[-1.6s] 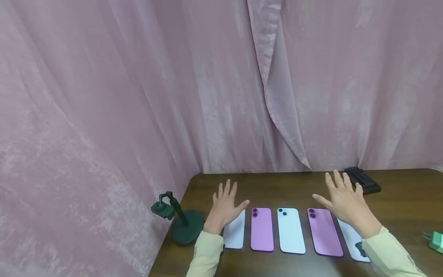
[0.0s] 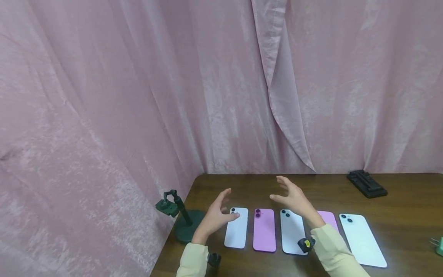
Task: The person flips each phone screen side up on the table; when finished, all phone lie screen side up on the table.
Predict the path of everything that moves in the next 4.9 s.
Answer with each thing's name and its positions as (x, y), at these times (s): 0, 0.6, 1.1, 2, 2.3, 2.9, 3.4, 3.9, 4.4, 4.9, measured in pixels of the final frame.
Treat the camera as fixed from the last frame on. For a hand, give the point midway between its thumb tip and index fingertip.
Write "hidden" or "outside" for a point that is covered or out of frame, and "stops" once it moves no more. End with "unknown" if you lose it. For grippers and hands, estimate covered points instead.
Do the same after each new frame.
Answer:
left hand: (232, 200) (226, 210) (224, 223) (228, 233) (229, 233) (229, 233) (230, 232) (238, 231) (236, 230) (235, 229)
right hand: (272, 186) (250, 191) (239, 204) (238, 212) (238, 210) (239, 209) (239, 205) stops

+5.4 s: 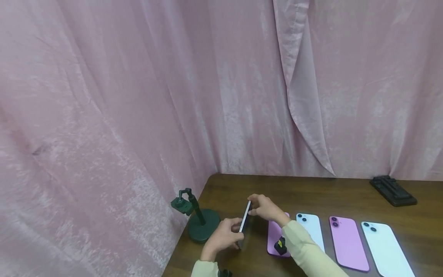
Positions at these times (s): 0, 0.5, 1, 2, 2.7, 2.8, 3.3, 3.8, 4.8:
white smartphone: (245, 222) (245, 223) (246, 225) (247, 230) stops
left hand: (241, 228) (242, 227) (239, 227) (239, 239) (239, 238) (239, 238) (240, 236) (245, 218) (272, 226)
right hand: (246, 206) (247, 209) (249, 212) (251, 215) (253, 217) (253, 217) (254, 209) (265, 198) (277, 210)

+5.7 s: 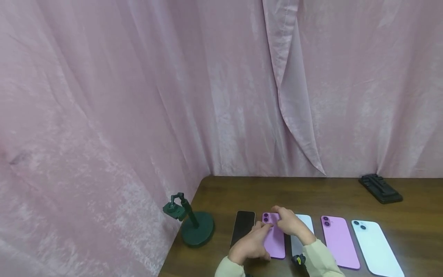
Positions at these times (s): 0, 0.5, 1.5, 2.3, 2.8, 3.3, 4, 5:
left hand: (269, 240) (268, 241) (267, 237) (275, 234) (274, 233) (266, 231) (266, 234) (262, 234)
right hand: (272, 216) (274, 216) (276, 210) (272, 206) (272, 203) (266, 207) (266, 212) (272, 219)

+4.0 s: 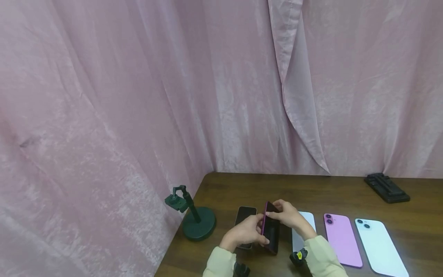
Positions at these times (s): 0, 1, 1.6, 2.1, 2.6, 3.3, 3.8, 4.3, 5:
left hand: (267, 230) (263, 230) (259, 221) (263, 225) (265, 216) (282, 208) (293, 224) (302, 237) (302, 244)
right hand: (268, 208) (273, 216) (273, 216) (274, 216) (278, 209) (295, 197) (302, 205) (300, 210) (303, 213)

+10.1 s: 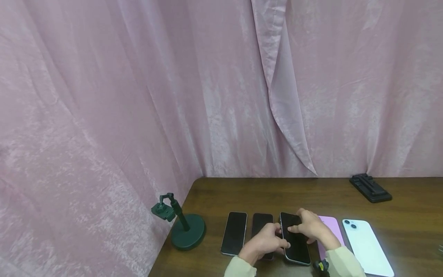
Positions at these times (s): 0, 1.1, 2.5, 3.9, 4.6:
left hand: (286, 240) (283, 230) (291, 210) (320, 229) (328, 246)
right hand: (291, 222) (294, 222) (303, 198) (323, 207) (325, 215)

